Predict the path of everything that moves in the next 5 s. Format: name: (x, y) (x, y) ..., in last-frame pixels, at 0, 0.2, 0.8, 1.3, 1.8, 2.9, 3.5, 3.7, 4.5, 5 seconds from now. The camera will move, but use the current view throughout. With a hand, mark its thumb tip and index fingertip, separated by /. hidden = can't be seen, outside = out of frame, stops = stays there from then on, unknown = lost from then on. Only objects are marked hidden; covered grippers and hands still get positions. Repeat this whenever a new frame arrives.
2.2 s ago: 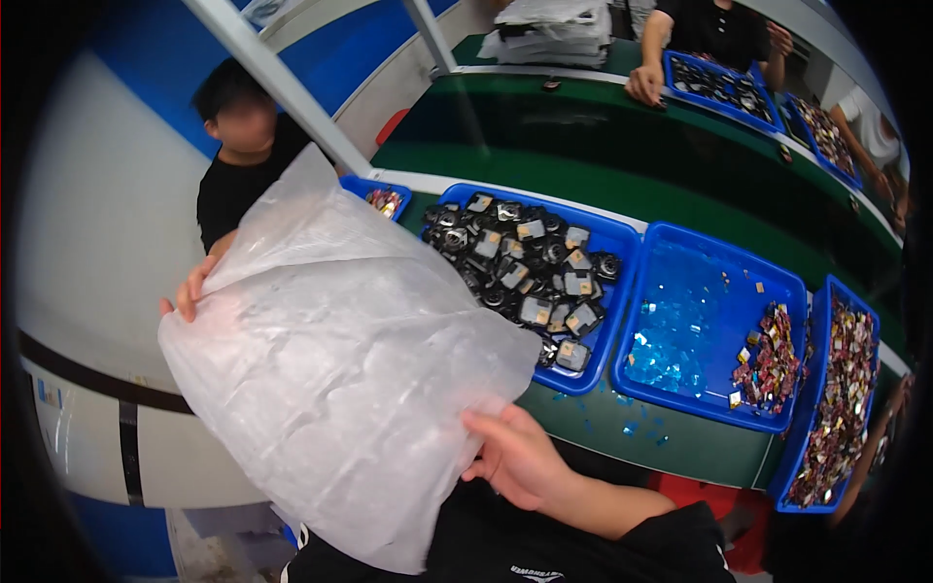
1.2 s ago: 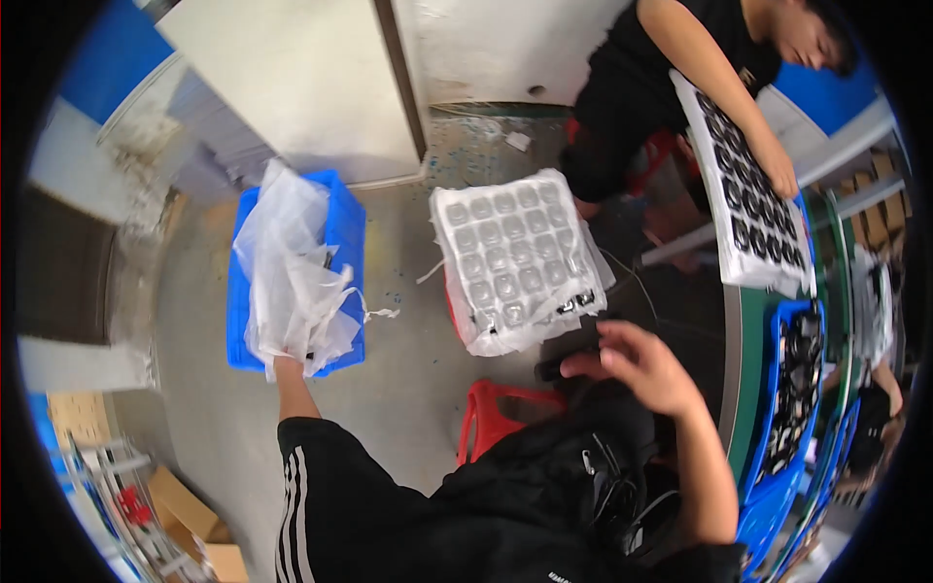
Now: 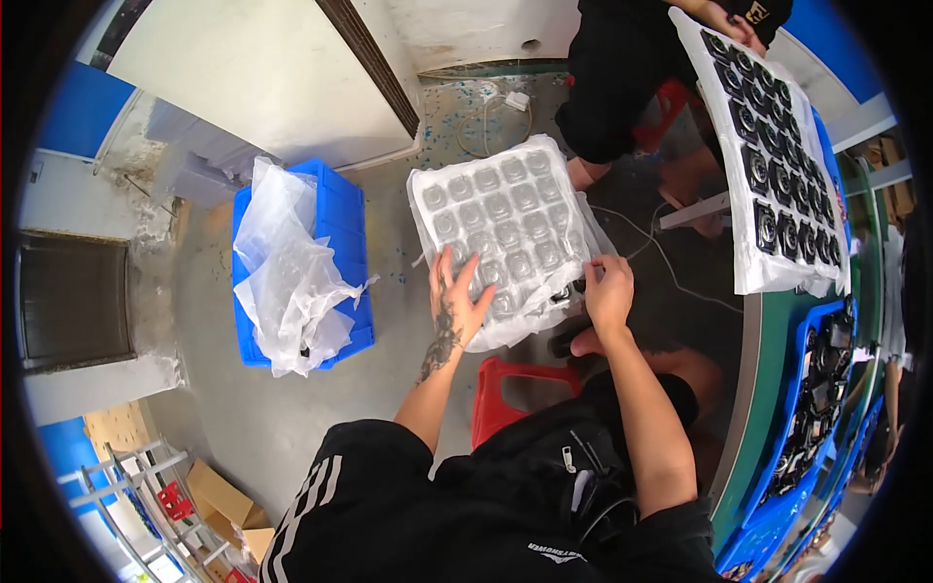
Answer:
white-wrapped tray with a full grid of watch cases: (501, 236) (493, 242) (502, 241) (499, 242) (503, 242) (502, 247) (506, 261) stops
left hand: (482, 284)/(468, 256) (477, 295)/(448, 268) (375, 301)/(377, 287) (427, 298)/(414, 291) (454, 291)/(440, 286) (434, 285)/(421, 268) (423, 273)/(409, 261) (435, 264)/(427, 256) (446, 245)/(429, 249) (449, 247)/(440, 243)
right hand: (589, 264)/(595, 260) (580, 260)/(585, 259) (588, 273)/(595, 257) (586, 257)/(595, 244) (581, 241)/(590, 244) (579, 266)/(584, 235) (575, 293)/(584, 268) stops

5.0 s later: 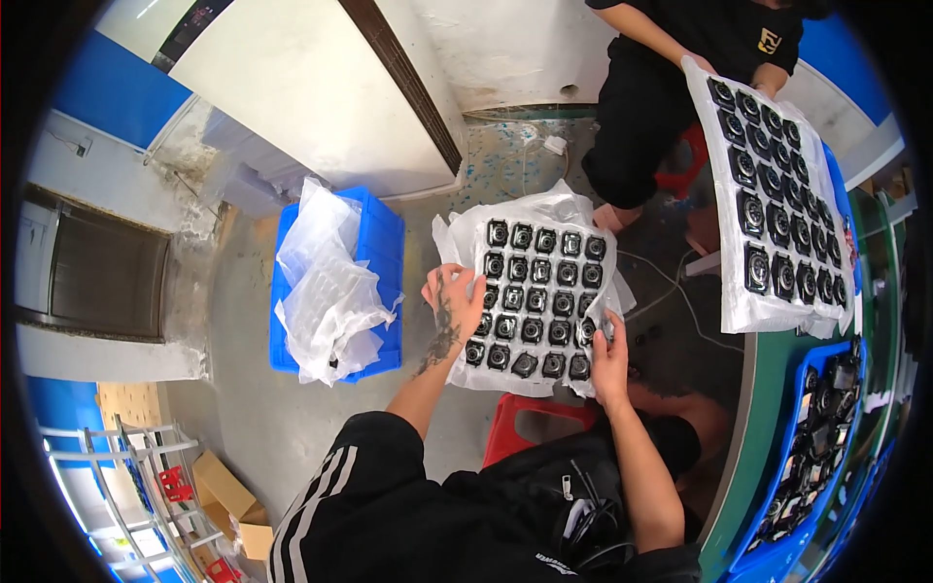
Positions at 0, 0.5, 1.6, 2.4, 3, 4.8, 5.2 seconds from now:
white-wrapped tray with a full grid of watch cases: (536, 300) (541, 303) (549, 303) (545, 300) (545, 302) (794, 435) (800, 438)
left hand: (481, 279)/(473, 276) (485, 269)/(479, 273) (500, 248)/(488, 252) (504, 226)/(498, 229) (505, 226)/(499, 221) (885, 274)/(874, 290) (881, 296)/(878, 315)
right hand: (597, 335)/(605, 313) (605, 341)/(611, 318) (612, 338)/(618, 317) (605, 338)/(611, 318) (608, 341)/(614, 319) (812, 475)/(807, 460) (809, 475)/(814, 454)

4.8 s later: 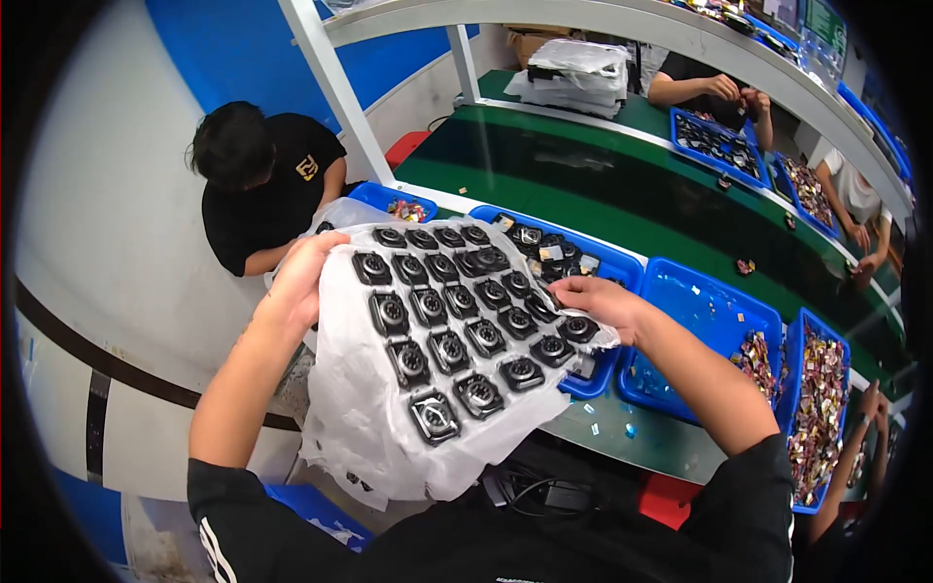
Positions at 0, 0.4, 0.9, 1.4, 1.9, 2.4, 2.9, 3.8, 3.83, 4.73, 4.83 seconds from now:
white-wrapped tray with a full grid of watch cases: (455, 332) (468, 322) (488, 325) (479, 333) (480, 336) (490, 325) (485, 299) (512, 299) (503, 303) (500, 287) (493, 280)
left hand: (349, 239)/(368, 242) (355, 251)/(380, 245) (354, 290)/(379, 279) (346, 300)/(375, 290) (355, 293)/(377, 281) (334, 279)/(336, 249) (298, 285)/(341, 257) (323, 241)/(372, 226) (328, 246)/(377, 229) (377, 190)/(402, 184) (385, 195)/(408, 187)
right hand: (556, 289)/(544, 292) (564, 288)/(558, 275) (600, 217)/(582, 189) (590, 231)/(591, 215) (553, 424)/(505, 407) (559, 389)/(560, 359) (577, 363)/(580, 331) (586, 328)/(606, 284) (583, 337)/(606, 291) (597, 307)/(603, 273) (588, 335)/(596, 292)

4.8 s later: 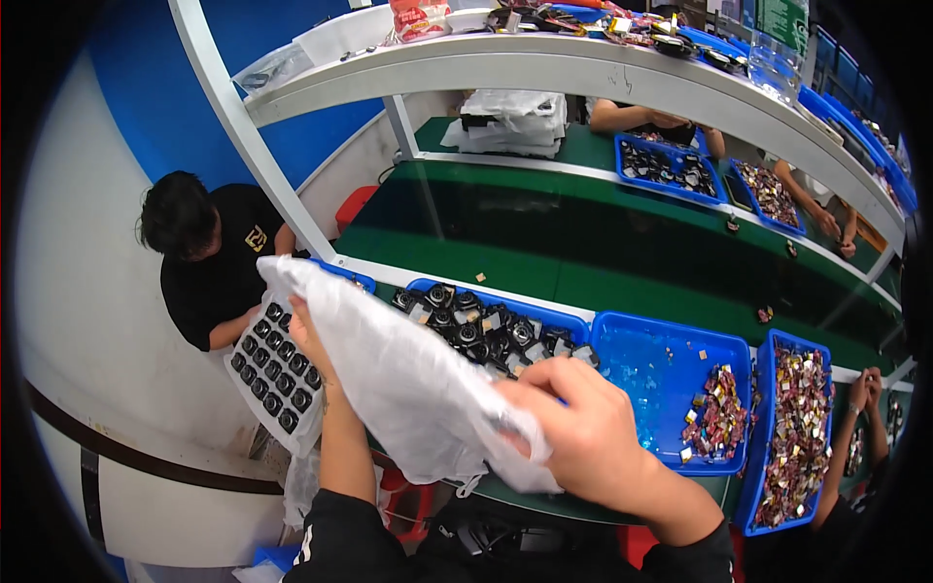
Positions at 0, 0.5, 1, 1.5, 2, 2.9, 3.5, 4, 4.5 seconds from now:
white-wrapped tray with a full grid of watch cases: (408, 379) (349, 393) (305, 457) outside outside outside stops
white-wrapped tray with jumbled watch cases: (302, 488) (302, 488) (302, 488) (302, 488) (302, 488) (292, 521) (284, 519) (303, 505) (317, 505)
black watch case with grey label: (585, 357) (586, 349) (554, 326) hidden hidden hidden hidden hidden hidden
left hand: (306, 290)/(331, 274) (282, 270)/(313, 256) (219, 358)/(233, 352) (225, 559)/(228, 541) outside (343, 511)/(340, 515) (338, 503)/(328, 500) (347, 529)/(331, 534) (347, 539)/(347, 542)
right hand: (502, 432)/(503, 393) (590, 367)/(588, 324) (549, 334)/(559, 319) (491, 230)/(474, 207) (508, 197)/(507, 191) (367, 515)/(345, 496) (349, 480)/(350, 480) (354, 411)/(352, 416) (350, 450)/(347, 441)

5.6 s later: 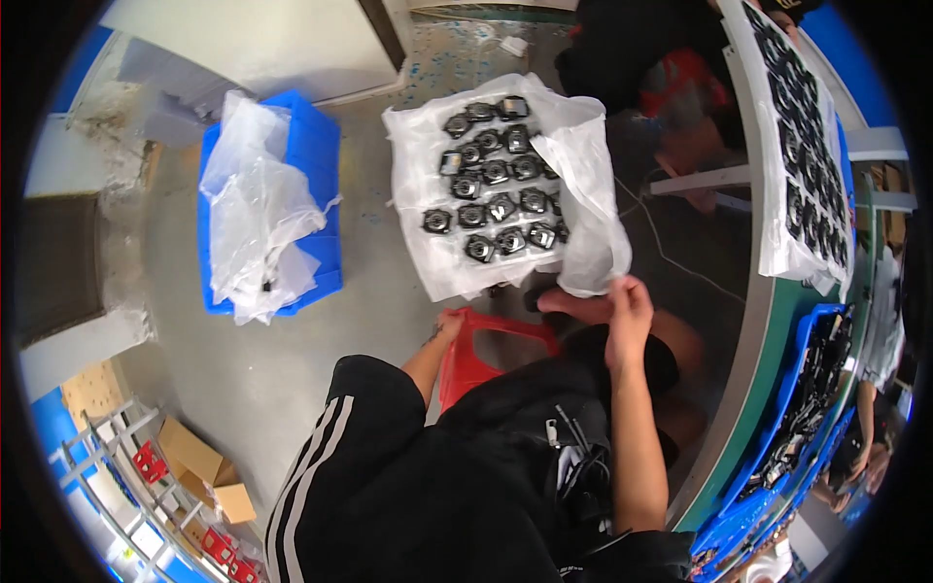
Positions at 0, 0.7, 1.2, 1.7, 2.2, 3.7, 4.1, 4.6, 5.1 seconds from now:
red plastic stool: (488, 350) (494, 351) (446, 373) (478, 387) stops
small bunch of black watch cases: hidden (610, 256) (610, 256) (610, 256) hidden (607, 242) (606, 255) (602, 278) (666, 486)
left hand: (459, 311)/(455, 309) (497, 335)/(481, 330) (489, 378)/(483, 375) (512, 550)/(541, 524) (508, 500)/(525, 480) (503, 478)/(526, 460) (503, 472)/(527, 454) (488, 492)/(533, 458) (500, 560)/(521, 563)
right hand: (612, 281)/(612, 276) (627, 335)/(619, 327) (626, 359)/(614, 350) (602, 323)/(601, 321) (494, 304)/(501, 300) (600, 259)/(609, 255) (599, 260)/(606, 257) (598, 288)/(604, 290) (629, 394)/(645, 388)

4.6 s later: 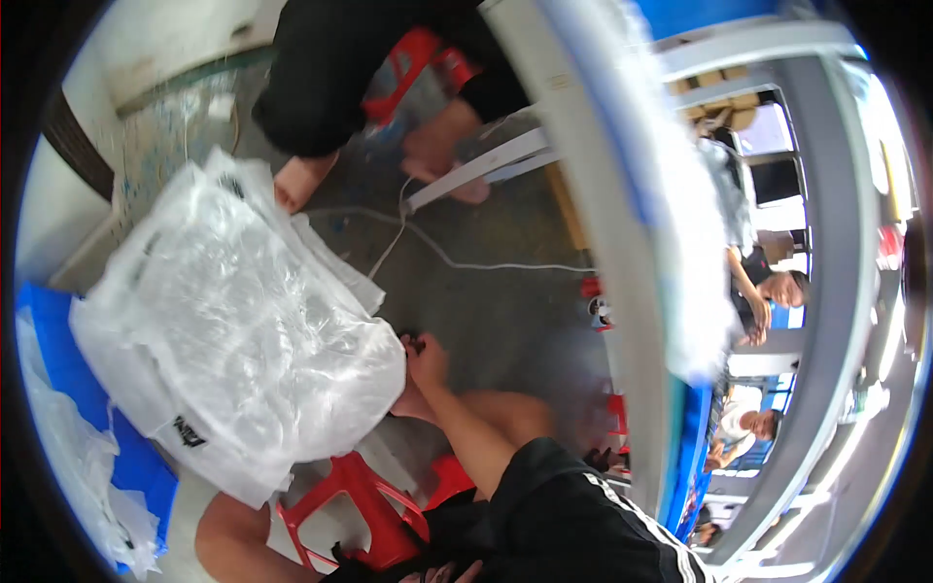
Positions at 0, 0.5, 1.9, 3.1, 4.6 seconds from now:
small bunch of black watch cases: (413, 344) outside (777, 421) hidden hidden
left hand: outside/(475, 561) outside (236, 490)/(234, 476) (204, 472)/(188, 457) (195, 409)/(188, 387)
right hand: (413, 342)/(420, 340) (532, 497)/(545, 480) (734, 389)/(742, 381) (738, 384)/(757, 368) (320, 260)/(334, 245)

